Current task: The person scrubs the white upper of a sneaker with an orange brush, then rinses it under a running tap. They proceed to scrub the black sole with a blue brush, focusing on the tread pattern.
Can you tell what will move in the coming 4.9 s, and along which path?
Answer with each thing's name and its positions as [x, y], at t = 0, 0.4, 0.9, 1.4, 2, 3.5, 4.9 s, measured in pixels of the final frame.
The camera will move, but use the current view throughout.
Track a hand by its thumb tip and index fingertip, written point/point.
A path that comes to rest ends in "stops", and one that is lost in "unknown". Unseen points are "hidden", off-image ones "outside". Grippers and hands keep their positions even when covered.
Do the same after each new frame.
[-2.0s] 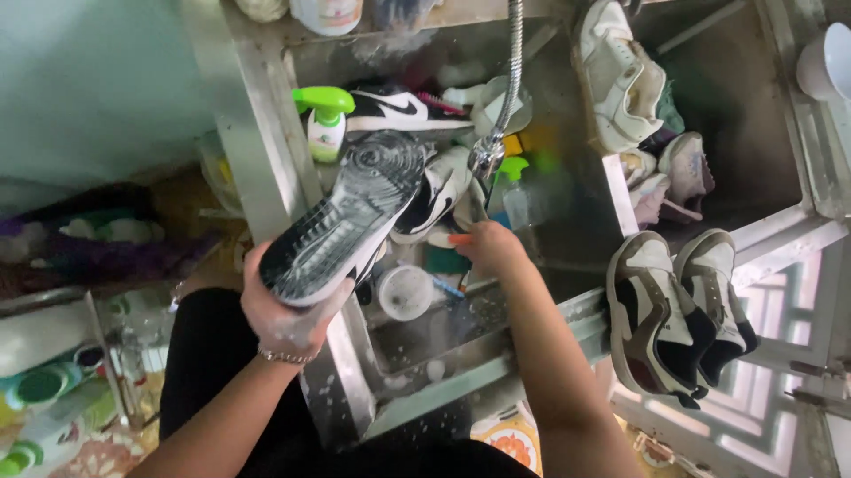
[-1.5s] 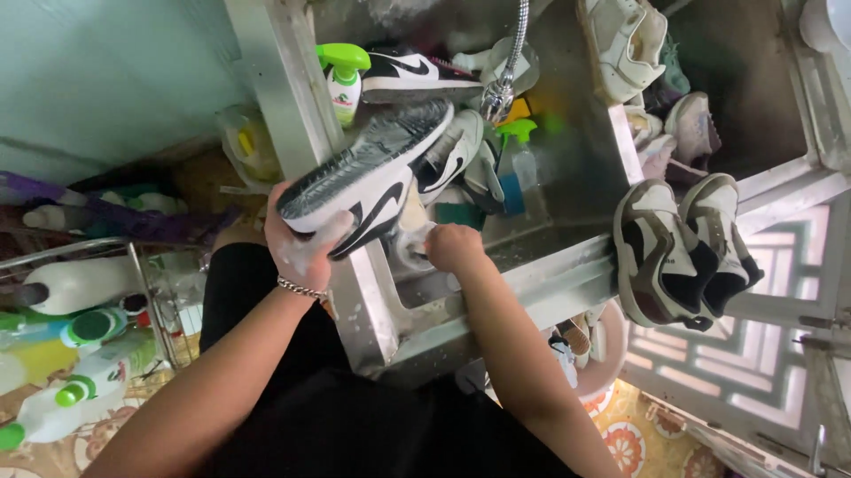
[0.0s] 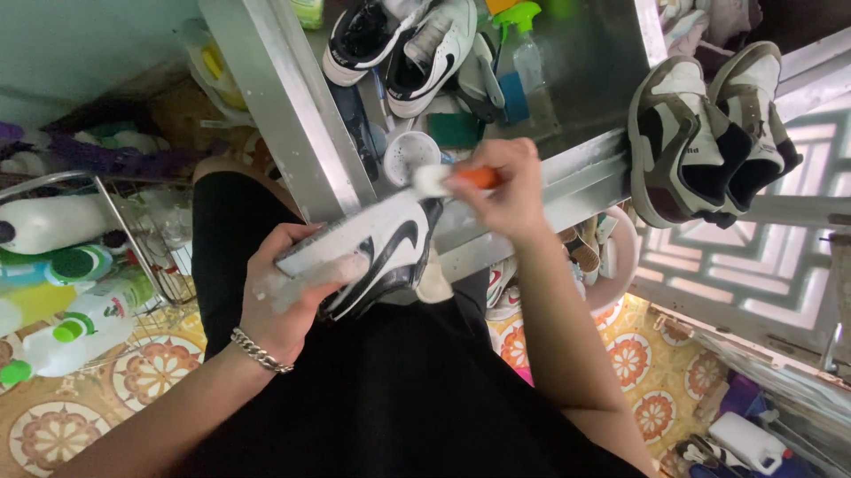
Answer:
black and white sneaker: [370, 250] [368, 255] [398, 220] [408, 203] [411, 195] [358, 199] [394, 189]
orange-handled brush: [459, 179] [423, 213] [476, 208] [410, 267] [403, 251] [403, 241] [442, 213]
left hand: [361, 262]/[323, 234] [371, 268]/[325, 223] [368, 264]/[370, 198] [368, 256]/[384, 199] [378, 244]/[380, 208] [379, 209]/[397, 207] [383, 179]/[411, 161]
right hand: [437, 188]/[458, 184] [396, 217]/[422, 209] [461, 204]/[471, 201] [386, 278]/[407, 265] [378, 256]/[401, 246] [381, 243]/[395, 241] [434, 226]/[441, 213]

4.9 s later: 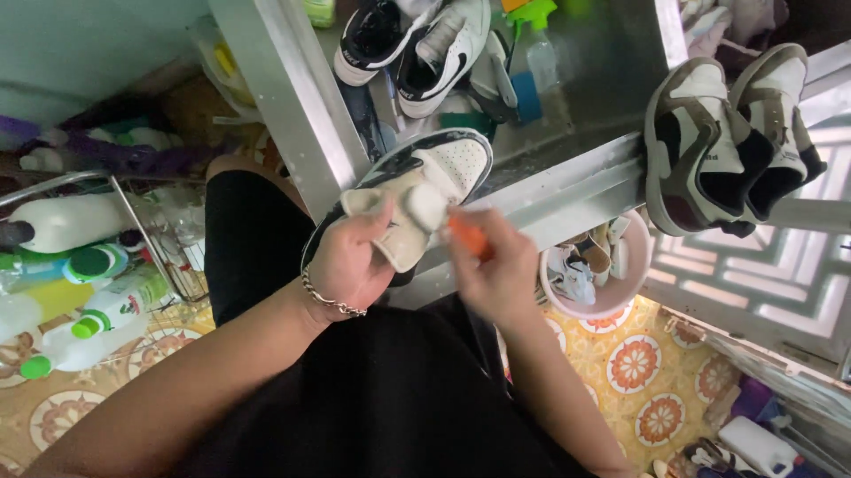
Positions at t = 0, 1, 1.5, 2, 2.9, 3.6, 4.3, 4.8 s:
black and white sneaker: [403, 199] [414, 202] [411, 204] [408, 203] [405, 200] [404, 201] [404, 214] [406, 216]
orange-handled brush: [451, 223] [434, 242] [426, 251] [478, 201] [451, 210] [449, 213] [437, 245] [463, 215]
left hand: [392, 191]/[420, 171] [376, 177]/[432, 178] [381, 182]/[443, 174] [374, 184]/[431, 173] [373, 180]/[430, 170] [370, 189]/[419, 168] [435, 248]/[423, 209] [447, 244]/[447, 206]
right hand: [443, 236]/[451, 223] [424, 246]/[432, 237] [435, 240]/[439, 237] [454, 215]/[465, 207] [437, 215]/[453, 208] [435, 220]/[448, 214] [435, 231]/[446, 226] [444, 224]/[456, 208]

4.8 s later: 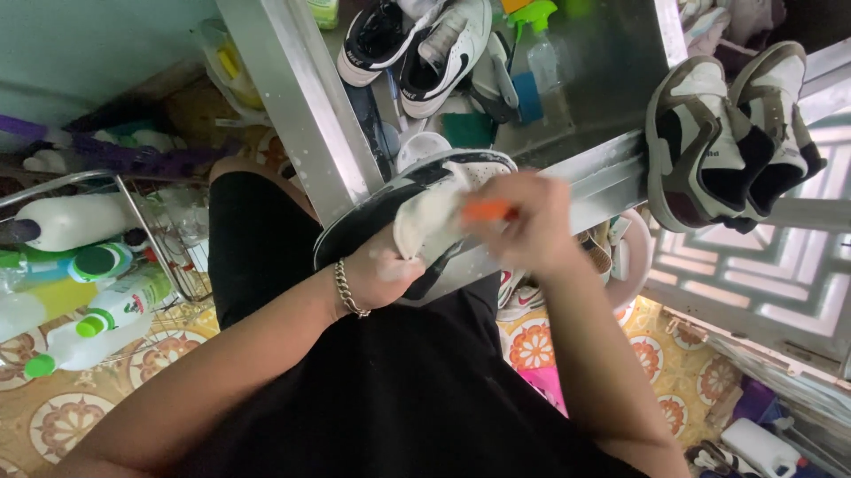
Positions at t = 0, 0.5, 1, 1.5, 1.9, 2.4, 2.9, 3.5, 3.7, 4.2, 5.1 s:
orange-handled brush: [469, 210] [483, 199] [483, 194] [481, 192] [434, 245] [458, 224] [472, 210] [432, 247] [461, 213] [478, 193] [432, 259]
left hand: [453, 240]/[453, 202] [439, 247]/[438, 201] [443, 265]/[445, 227] [438, 253]/[445, 208] [440, 248]/[446, 216] [434, 259]/[438, 226] [427, 224]/[439, 183] [398, 179]/[454, 177] [397, 176]/[463, 178] [395, 178]/[453, 174] [384, 173]/[441, 160]
right hand: [451, 218]/[463, 202] [460, 210]/[473, 198] [457, 212]/[471, 202] [456, 208]/[465, 205] [432, 227]/[444, 225] [451, 224]/[465, 218] [461, 218]/[473, 207] [433, 235]/[447, 231] [450, 223]/[463, 210] [454, 206]/[468, 196] [441, 242]/[447, 243]

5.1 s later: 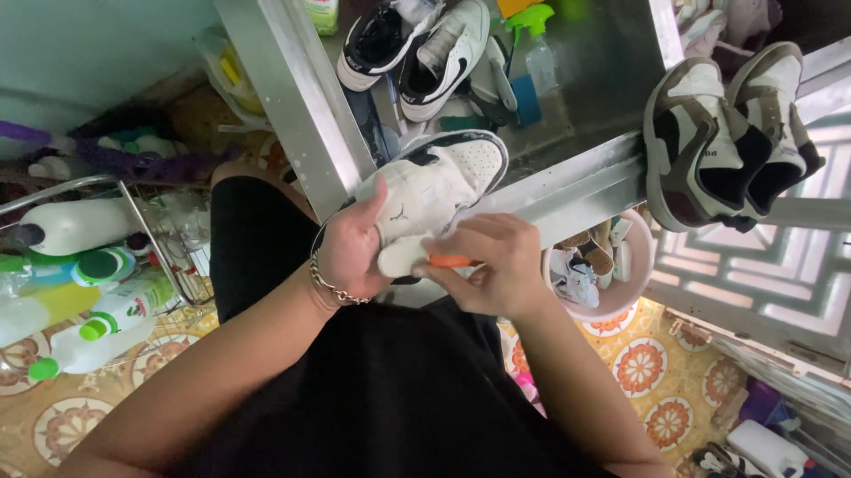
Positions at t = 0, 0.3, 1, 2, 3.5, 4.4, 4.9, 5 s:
black and white sneaker: [412, 199] [415, 203] [414, 196] [416, 194] [355, 183] [378, 189] stops
orange-handled brush: [428, 259] [438, 243] [490, 192] [440, 221] [430, 207] [474, 168] [470, 180] [457, 186]
left hand: [380, 175]/[436, 161] [374, 177]/[437, 166] [369, 175]/[424, 162] [377, 160]/[431, 160] [409, 205]/[429, 171] [397, 218]/[418, 190] [394, 224]/[410, 178] [393, 223]/[407, 180]
right hand: [437, 242]/[443, 243] [431, 243]/[446, 233] [467, 208]/[476, 207] [432, 226]/[444, 223] [429, 201]/[442, 191] [445, 177]/[458, 182] [441, 188]/[450, 197] [444, 188]/[451, 197]

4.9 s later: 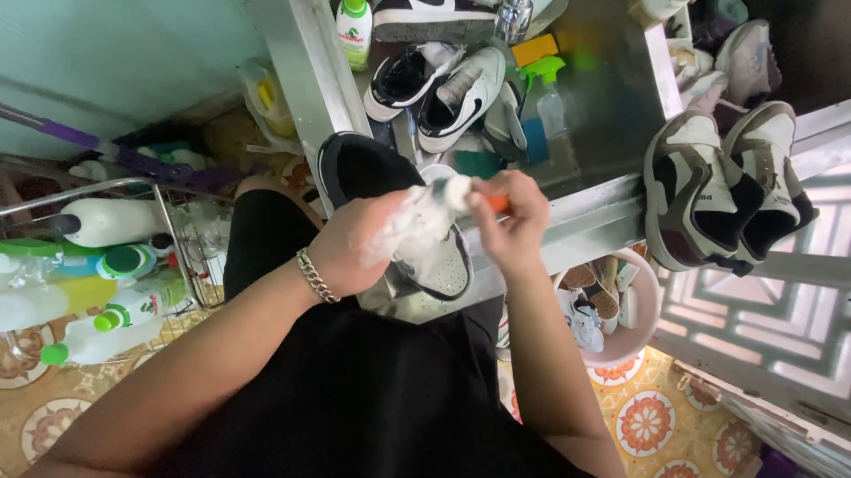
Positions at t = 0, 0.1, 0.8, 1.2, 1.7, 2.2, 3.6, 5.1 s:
black and white sneaker: [395, 206] [394, 206] [400, 202] [400, 201] [418, 211] [420, 218] [410, 225] [394, 235]
orange-handled brush: [479, 199] [466, 204] [532, 216] [539, 215] [431, 240] [463, 230] [472, 238] [490, 238]
left hand: [405, 234]/[423, 193] [404, 233]/[421, 195] [387, 236]/[371, 216] [373, 182]/[384, 176] [413, 261]/[415, 230] [420, 259]/[431, 229] [392, 273]/[409, 250] [408, 231]/[423, 212]
right hand: [451, 205]/[459, 214] [454, 205]/[460, 214] [542, 212]/[535, 214] [541, 227]/[542, 213] [427, 250]/[436, 234] [447, 240]/[453, 238] [469, 240]/[473, 238] [472, 250]/[474, 246]

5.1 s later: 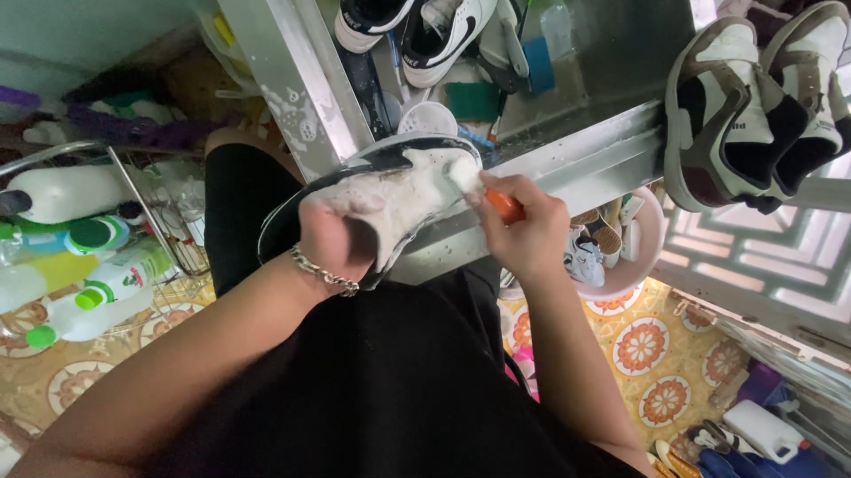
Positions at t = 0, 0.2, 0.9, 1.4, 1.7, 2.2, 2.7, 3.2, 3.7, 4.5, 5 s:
orange-handled brush: [488, 193] [442, 229] [452, 231] [453, 229] [445, 231] [484, 184] [505, 172] [474, 206] [472, 204] [467, 206] [512, 208]
left hand: [391, 196]/[407, 172] [397, 182]/[411, 159] [402, 175]/[407, 151] [381, 172]/[395, 150] [395, 172]/[415, 140] [402, 173]/[420, 152] [407, 166]/[422, 150] [403, 233]/[415, 211] [441, 249]/[446, 235] [432, 237]/[449, 229] [447, 251]/[455, 224]
right hand: [468, 208]/[470, 203] [429, 233]/[436, 223] [452, 227]/[461, 227] [447, 230]/[455, 222] [442, 227]/[455, 225] [475, 194]/[482, 193] [485, 187]/[489, 178] [462, 210]/[470, 201] [466, 205]/[478, 194] [458, 205]/[472, 198] [492, 212]/[508, 208]

